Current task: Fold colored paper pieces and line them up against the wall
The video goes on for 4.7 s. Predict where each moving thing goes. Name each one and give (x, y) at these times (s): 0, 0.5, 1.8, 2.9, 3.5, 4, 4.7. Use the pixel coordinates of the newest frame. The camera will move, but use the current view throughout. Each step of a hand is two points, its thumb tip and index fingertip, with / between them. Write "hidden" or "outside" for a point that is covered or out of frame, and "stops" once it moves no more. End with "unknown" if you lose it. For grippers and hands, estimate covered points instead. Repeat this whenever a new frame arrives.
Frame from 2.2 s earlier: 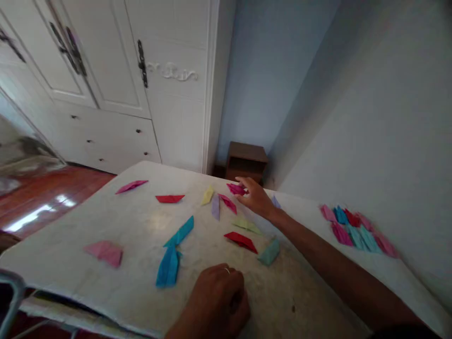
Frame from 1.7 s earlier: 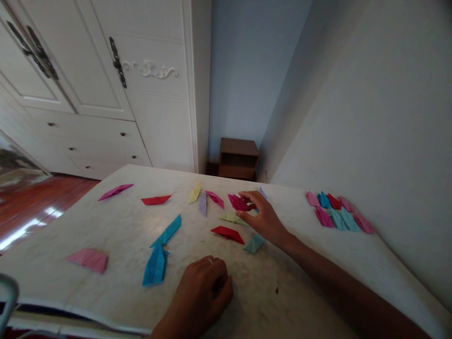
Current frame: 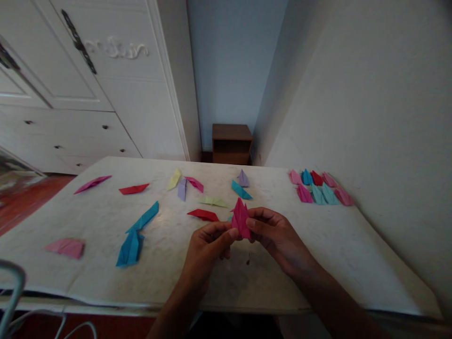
magenta folded paper piece: (241, 219) (247, 220) (340, 192) (273, 185) (275, 182) (288, 181) (290, 184)
left hand: (237, 229)/(238, 231) (237, 238)/(234, 234) (234, 262)/(237, 253) (233, 258)/(237, 258) stops
right hand: (247, 222)/(245, 216) (252, 222)/(251, 217) (345, 194)/(348, 189) (278, 183)/(273, 181) (266, 196)/(267, 195) (269, 196)/(278, 193) (274, 220)/(268, 216)

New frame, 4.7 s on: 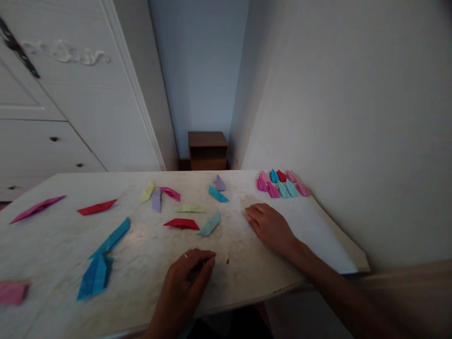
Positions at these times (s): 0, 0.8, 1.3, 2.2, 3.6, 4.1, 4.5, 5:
lavender folded paper piece: (220, 183) (220, 183) (221, 186) (259, 224) (266, 202) (270, 201) (269, 197) (269, 194)
left hand: (213, 259)/(216, 256) (211, 184)/(212, 182) (222, 186)/(219, 178) (260, 215)/(249, 205) (265, 196)/(265, 193) (263, 210)/(269, 205) (264, 207)/(268, 200) (265, 205)/(267, 196)
right hand: (249, 218)/(244, 215) (257, 231)/(251, 230) stops

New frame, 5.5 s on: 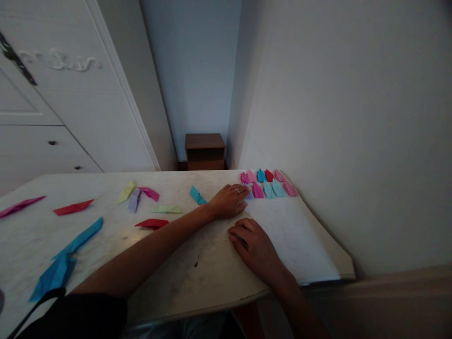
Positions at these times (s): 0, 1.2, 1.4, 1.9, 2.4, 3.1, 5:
blue paper boat: (197, 196) (197, 196) (195, 196) (168, 206) (128, 256) (128, 241) (293, 202)
left hand: (246, 205)/(250, 192) (142, 260)/(155, 254) (141, 260)/(154, 253) (141, 261)/(153, 250) (122, 265)/(123, 277) (120, 254)/(124, 266) unknown
right hand: (233, 235)/(227, 235) (203, 201)/(205, 194) (194, 201)/(197, 197) (167, 211)/(176, 199) (133, 257)/(142, 238) (142, 242)/(162, 222) (282, 212)/(287, 205)

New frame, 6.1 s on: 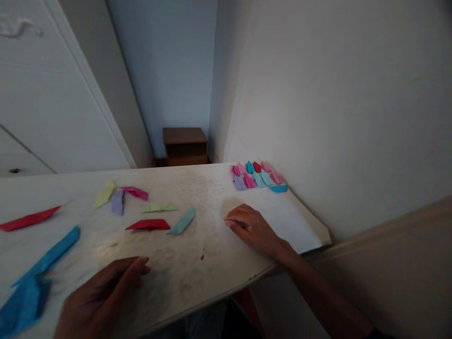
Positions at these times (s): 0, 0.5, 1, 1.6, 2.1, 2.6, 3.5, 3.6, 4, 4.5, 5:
pale teal paper boat: (182, 222) (182, 222) (188, 223) (184, 220) (212, 229) (230, 222) (259, 198) (263, 198) (265, 193) (265, 191) hidden
right hand: (229, 220)/(226, 224) (226, 225)/(225, 229) (227, 226)/(225, 230) (227, 228)/(225, 230) (229, 237)/(223, 229) (242, 222)/(240, 228) (239, 226)/(233, 229) stops

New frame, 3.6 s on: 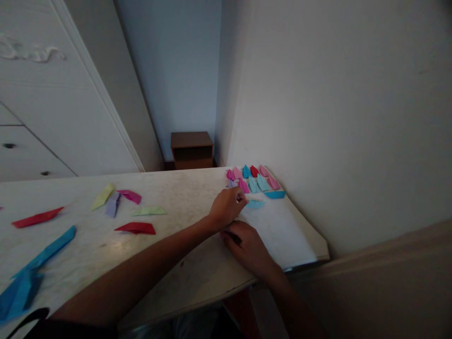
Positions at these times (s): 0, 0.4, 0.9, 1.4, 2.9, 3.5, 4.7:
left hand: (246, 200)/(243, 201) (251, 204)/(250, 199) (253, 207)/(256, 204) (261, 205)/(265, 196) (262, 205)/(265, 197) (262, 205)/(262, 198) (144, 286)/(156, 275)

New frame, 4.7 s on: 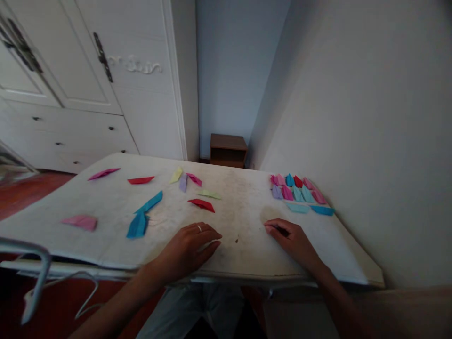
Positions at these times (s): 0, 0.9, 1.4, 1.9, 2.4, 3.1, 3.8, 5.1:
red paper boat: (202, 204) (198, 195) (190, 222) (195, 222) (251, 204) (269, 207) (269, 201) (273, 202)
left hand: (217, 243)/(223, 239) (190, 233)/(195, 233) (181, 221)/(184, 227) (181, 220)/(184, 229) (183, 223)/(186, 229) (186, 223)/(186, 230) (187, 225)/(185, 232) (189, 227)/(187, 234)
right hand: (267, 226)/(262, 227) (200, 203)/(201, 208) (193, 223)/(198, 225) (203, 219)/(209, 225) (255, 203)/(262, 213) (268, 218)/(266, 211) (257, 217)/(257, 202) (271, 219)/(271, 204)

